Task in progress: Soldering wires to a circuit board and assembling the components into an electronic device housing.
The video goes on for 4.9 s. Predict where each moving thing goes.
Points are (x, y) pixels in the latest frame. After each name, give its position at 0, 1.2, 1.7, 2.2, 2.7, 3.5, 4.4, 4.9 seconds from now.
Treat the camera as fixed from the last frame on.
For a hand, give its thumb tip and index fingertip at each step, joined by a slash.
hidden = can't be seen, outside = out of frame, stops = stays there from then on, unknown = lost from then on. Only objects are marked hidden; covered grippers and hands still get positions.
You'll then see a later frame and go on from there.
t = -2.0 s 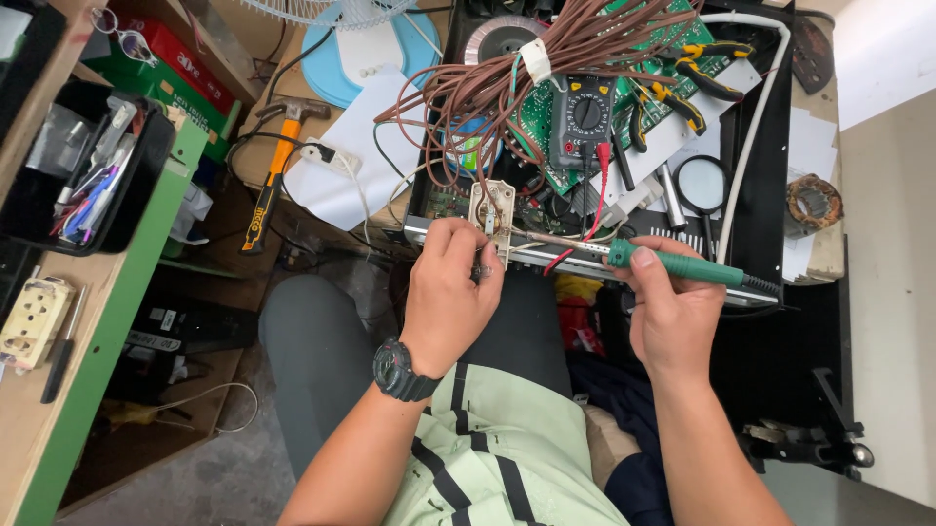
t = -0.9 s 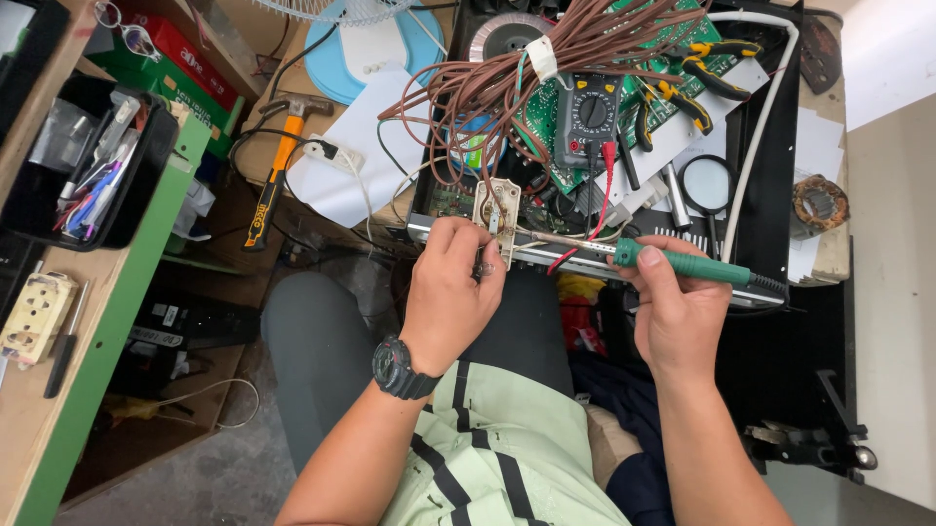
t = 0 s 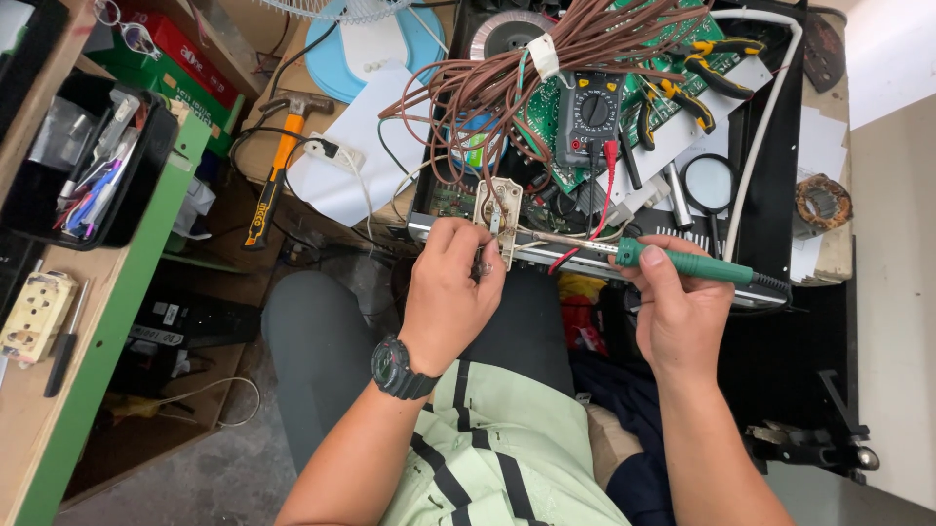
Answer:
small coil of solder wire: (481, 267) (484, 266) (487, 265) (489, 264) (485, 258) (479, 248) stops

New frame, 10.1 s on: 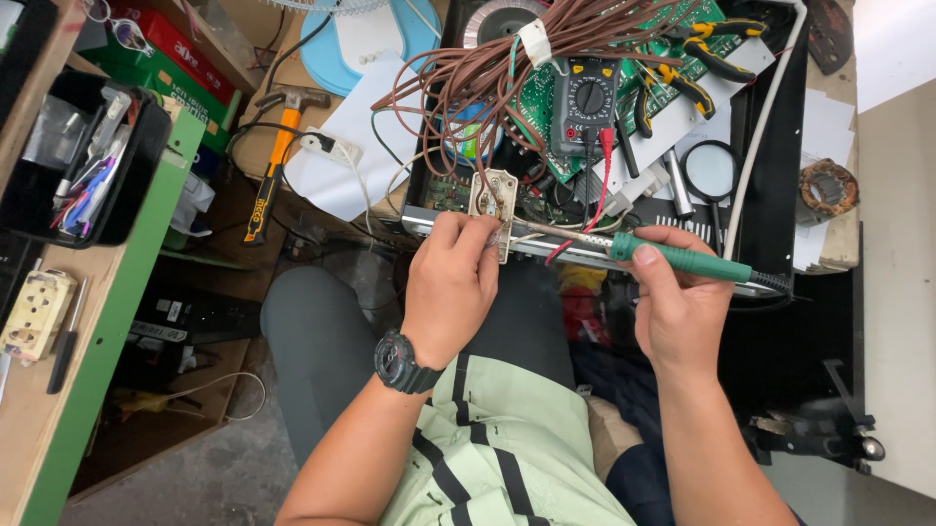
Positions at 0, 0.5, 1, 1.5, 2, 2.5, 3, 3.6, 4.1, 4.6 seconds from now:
green soldering iron: (661, 256) (660, 255) (660, 254) (660, 256) (660, 256) (661, 256) (681, 254) (673, 254) stops
small coil of solder wire: (493, 240) (485, 238) (481, 238) (480, 237) (480, 237) (480, 237) (479, 237) (478, 237) (473, 237) (448, 239)
left hand: (487, 240)/(495, 226) (480, 241)/(491, 226) (478, 236)/(484, 226) (479, 236)/(484, 225) (479, 236)/(485, 226) (480, 236)/(485, 225) (479, 236)/(485, 227) (477, 238)/(483, 226) (475, 235)/(479, 224) (458, 238)/(449, 216)
right hand: (638, 245)/(640, 231) (639, 244)/(641, 231) (637, 244)/(640, 230) (637, 244)/(640, 230) (638, 244)/(640, 231) (637, 244)/(640, 230) (659, 244)/(656, 233) (653, 244)/(652, 234) stops

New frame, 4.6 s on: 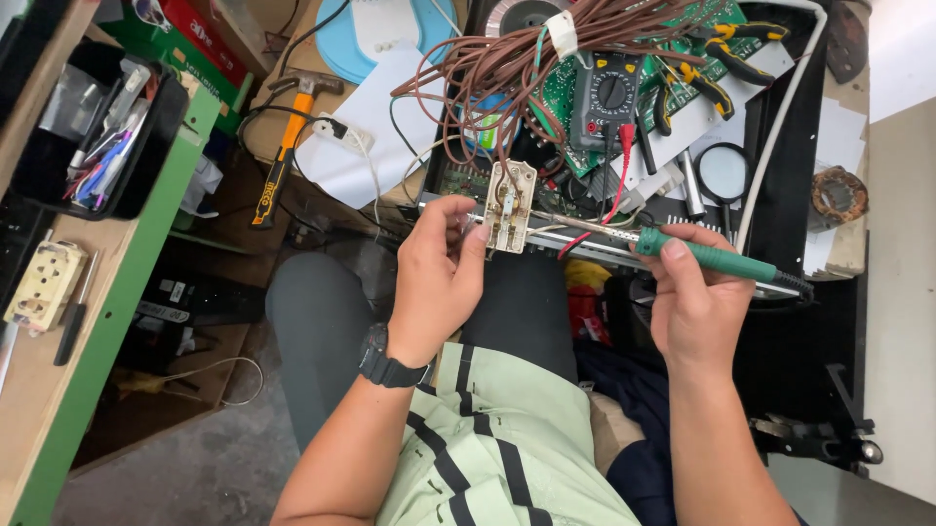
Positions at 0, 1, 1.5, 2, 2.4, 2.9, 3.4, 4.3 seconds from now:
green soldering iron: (687, 253) outside outside outside (932, 204) (924, 212) stops
beige wired socket housing: (509, 206) (517, 204) (512, 204) (515, 203) (517, 207) (519, 185) (516, 203) (508, 207)
small coil of solder wire: (467, 226) (484, 237) (483, 240) (487, 241) (489, 245) (492, 221) (495, 196) (448, 181)
left hand: (477, 226)/(469, 204) (483, 245)/(486, 230) (476, 238)/(480, 216) (479, 239)/(485, 219) (479, 235)/(489, 211) (535, 221)/(543, 204) (493, 203)/(503, 192) (483, 216)/(441, 162)
right hand: (669, 239)/(667, 229) outside outside (928, 197)/outside (884, 192)/(900, 216) (621, 219)/(603, 199) (657, 83)/(674, 66) (560, 206)/(571, 189)

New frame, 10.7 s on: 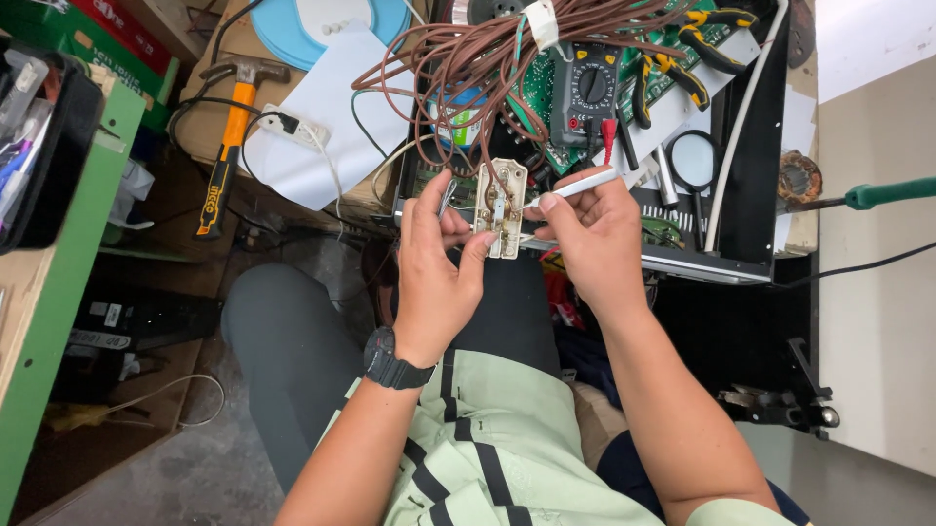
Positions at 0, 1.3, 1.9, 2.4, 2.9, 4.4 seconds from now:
metal tweezers: (576, 187) (581, 210) (578, 209) (576, 211) (575, 208) (658, 195)
left hand: (485, 230)/(440, 171) (489, 226)/(442, 166) (488, 225)/(442, 165) (488, 226)/(441, 164) (488, 227)/(443, 166) (457, 214)/(433, 168)
right hand: (550, 197)/(559, 190) (557, 214)/(567, 206) (555, 214)/(562, 208) (553, 210)/(559, 205) (553, 210)/(557, 205) (642, 187)/(659, 187)

